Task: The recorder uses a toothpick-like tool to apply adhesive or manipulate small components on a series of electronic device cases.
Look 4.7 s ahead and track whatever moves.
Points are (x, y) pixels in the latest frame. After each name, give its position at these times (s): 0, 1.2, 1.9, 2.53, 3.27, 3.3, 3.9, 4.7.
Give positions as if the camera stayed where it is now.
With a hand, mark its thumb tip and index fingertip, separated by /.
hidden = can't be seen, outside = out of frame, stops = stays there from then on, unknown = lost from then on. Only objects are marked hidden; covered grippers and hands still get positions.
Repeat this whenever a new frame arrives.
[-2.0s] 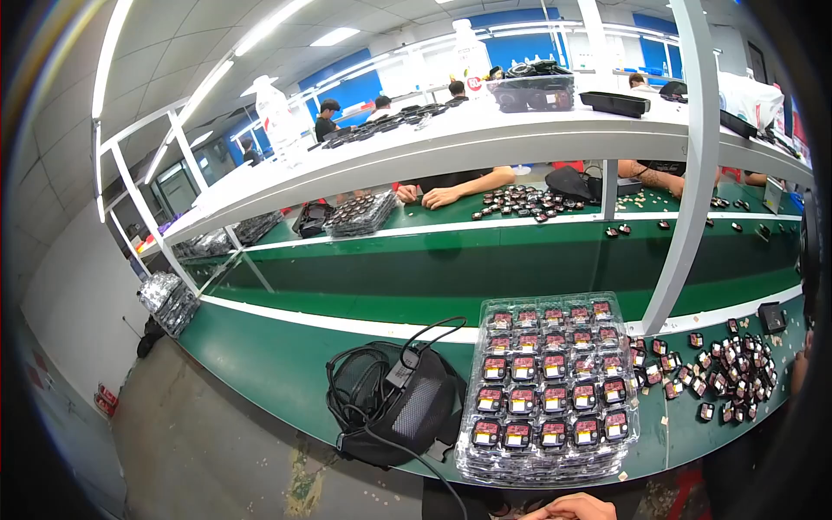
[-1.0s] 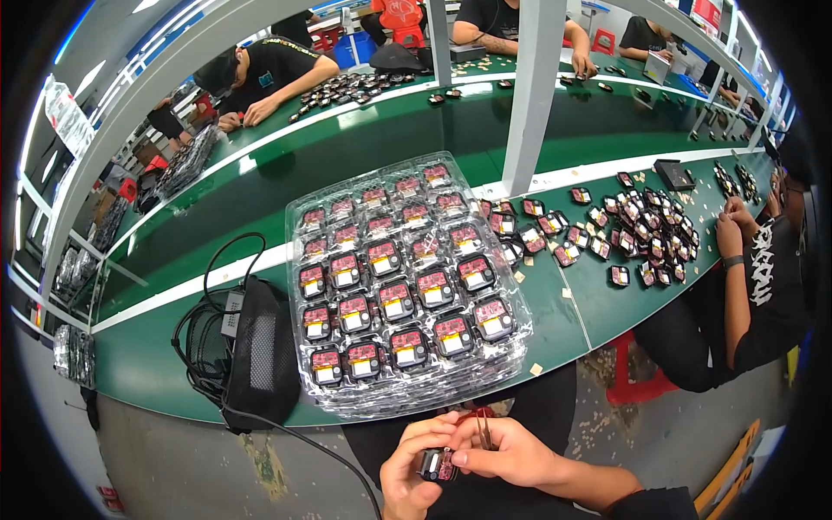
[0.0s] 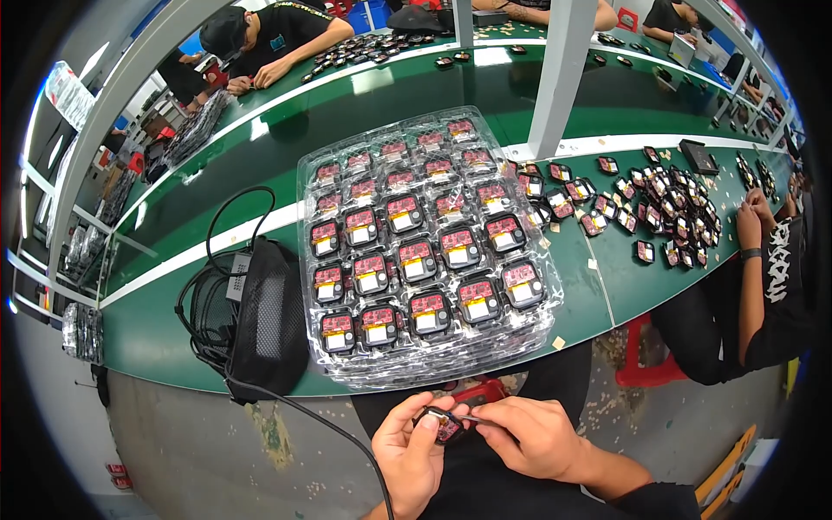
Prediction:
black device case with red circuit board: (441, 424) (455, 419) stops
left hand: (430, 420)/(426, 390) (450, 438)/(430, 395) (455, 439)/(429, 401) stops
right hand: (479, 430)/(476, 409) (490, 414)/(488, 403) stops

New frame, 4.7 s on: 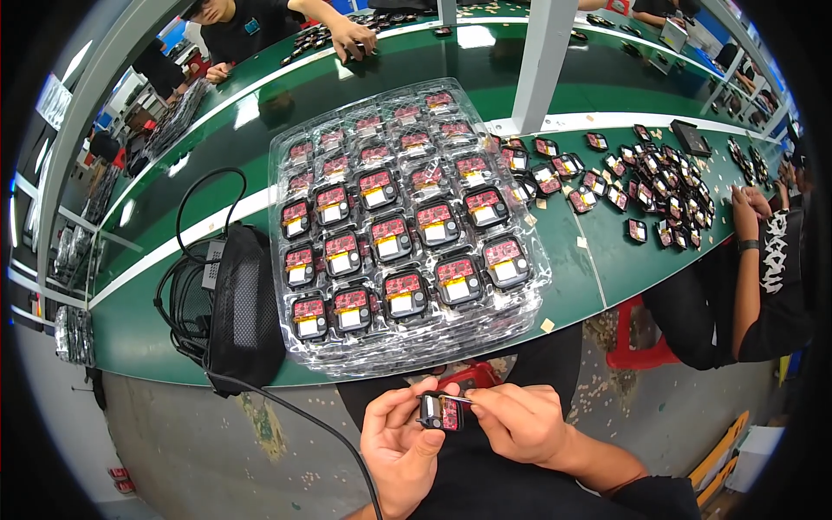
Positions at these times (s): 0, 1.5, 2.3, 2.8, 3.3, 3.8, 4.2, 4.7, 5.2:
metal tweezers: (458, 399) (463, 393) (565, 323) (576, 233) (579, 231) (565, 295) (544, 359) (505, 443) (530, 435)
black device case with red circuit board: (441, 412) (445, 406) (415, 409) (411, 164) (417, 174) (421, 174) stops
black device case with red circuit board: (581, 199) (581, 199) (581, 199) (581, 199) (581, 199) (578, 241) (561, 343) (487, 401) (500, 408)
left hand: (441, 435)/(408, 388) (451, 428)/(414, 385) (428, 441)/(368, 380) (417, 163)/(416, 150) (417, 180)/(416, 168) (474, 219)/(473, 186) (534, 412)/(528, 367) (499, 401)/(498, 367) (490, 411)/(494, 368)
right hand: (474, 407)/(471, 390) (482, 400)/(480, 388) (569, 317)/(568, 303) (577, 235)/(578, 224) (579, 236)/(586, 219) (567, 252)/(584, 246) (551, 366)/(570, 336) (510, 421)/(509, 407) (501, 432)/(512, 404)

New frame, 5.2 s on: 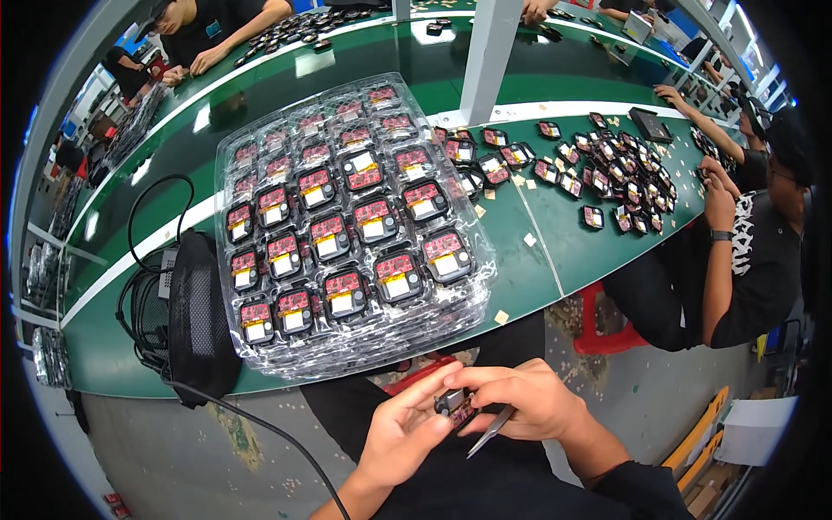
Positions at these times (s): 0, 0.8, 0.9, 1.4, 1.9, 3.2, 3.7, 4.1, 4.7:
metal tweezers: (491, 430) (449, 384) (451, 386) (451, 387) (477, 402) (448, 435) (443, 312) (432, 168) (411, 186)
black device case with red circuit board: (455, 406) (433, 400) (434, 401) (435, 402) (435, 411) (432, 413) (434, 411) (412, 149) (402, 155)
left hand: (447, 409)/(449, 364) (424, 423)/(418, 370) (427, 424)/(420, 371) (438, 428)/(423, 375) (425, 435)/(430, 376) (419, 429)/(434, 380) (423, 438)/(421, 367) (430, 437)/(436, 390) (465, 469)/(469, 439)
right hand: (462, 429)/(468, 400) (465, 392)/(471, 380) (466, 391)/(470, 381) (464, 392)/(470, 381) (467, 415)/(470, 390) (444, 441)/(433, 403) (438, 435)/(422, 395) (411, 176)/(439, 151) (391, 206)/(404, 160)

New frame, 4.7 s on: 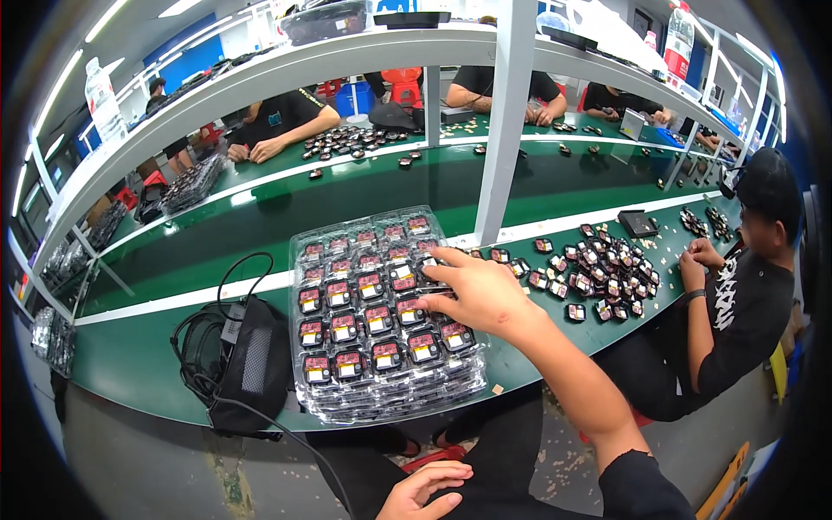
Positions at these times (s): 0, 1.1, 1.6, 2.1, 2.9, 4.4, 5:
metal tweezers: (435, 290) (447, 311) (448, 312) (450, 315) hidden (527, 323) (563, 338)
left hand: (461, 498)/(466, 473) (463, 473)/(467, 448) (480, 464)/(488, 444) (475, 467)/(483, 447) (464, 436)/(473, 427) (465, 374)/(463, 351) (454, 373)/(456, 352)
right hand: (421, 302)/(432, 272) (432, 325)/(446, 276) (433, 332)/(438, 283) (434, 337)/(441, 284) (452, 366)/(453, 309) (529, 323)/(525, 308) (554, 340)/(571, 324)

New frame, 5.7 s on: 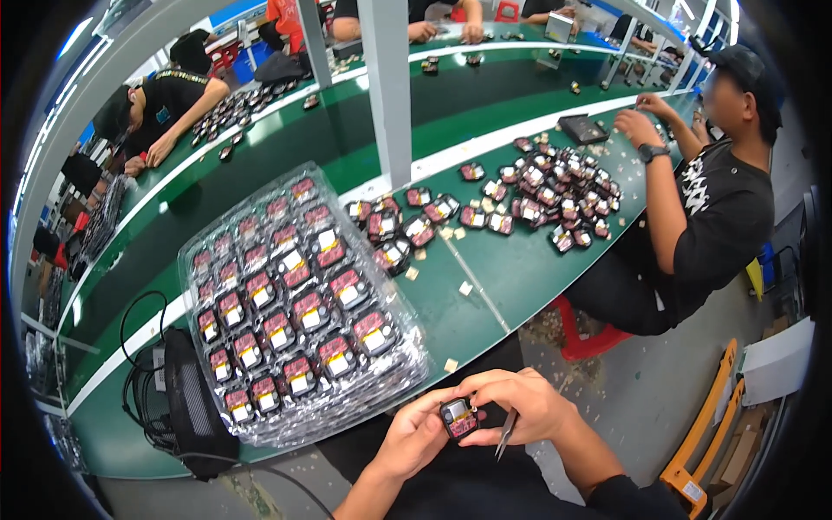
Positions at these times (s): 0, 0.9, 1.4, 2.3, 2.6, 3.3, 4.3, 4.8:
metal tweezers: (506, 433) (446, 410) (446, 410) (446, 411) hidden hidden hidden hidden
black device case with red circuit board: (459, 416) (423, 420) (427, 420) (426, 424) (371, 463) (190, 287) (204, 289) (207, 290)
black device case with red circuit board: (562, 239) (562, 239) (562, 239) (562, 239) (562, 239) (506, 241) (502, 248) (500, 248)
left hand: (431, 418)/(465, 391) (417, 437)/(413, 397) (424, 439)/(417, 399) (427, 441)/(417, 402) (361, 485)/(356, 428) (192, 277)/(187, 272) (208, 281)/(201, 273) (211, 278)/(211, 277)
right hand: (461, 444)/(476, 401) (458, 417)/(463, 403) (455, 413)/(463, 404) (458, 410)/(465, 402) (494, 295)/(498, 288) (504, 254)/(515, 244) (499, 259)/(510, 255) (500, 259)/(508, 253)

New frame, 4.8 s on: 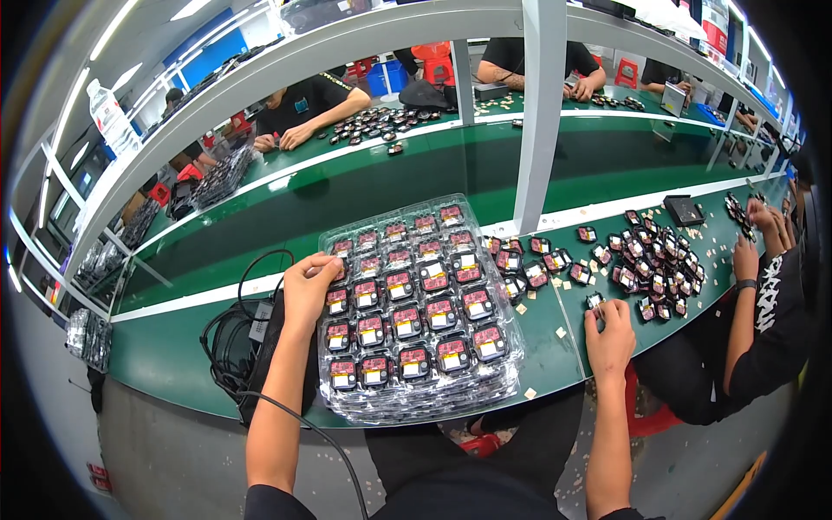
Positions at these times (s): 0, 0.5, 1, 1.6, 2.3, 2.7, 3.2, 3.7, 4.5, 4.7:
metal tweezers: hidden hidden (552, 461) (490, 428) (496, 431) (494, 432) (494, 430) (496, 432) (491, 432) (536, 402)
black device case with red circuit board: (595, 304) (588, 313) (518, 427) (489, 418) (485, 420) (486, 422) (489, 422) (491, 423) (486, 420) (443, 396)
left hand: (341, 262)/(338, 261) (334, 261)/(321, 243) (501, 478)/(489, 415) (476, 465)/(468, 416) (479, 466)/(468, 416) (484, 467)/(470, 419) (488, 464)/(472, 419) (486, 464)/(475, 418) (479, 462)/(468, 413) (426, 473)/(404, 401)
right hand: (592, 314)/(600, 311) (583, 330)/(598, 322) (494, 472)/(525, 435) (503, 436)/(506, 420) (504, 438)/(508, 423) (504, 438)/(508, 424) (504, 438)/(508, 424) (505, 437)/(510, 423) (502, 439)/(506, 425) (540, 407)/(542, 393)

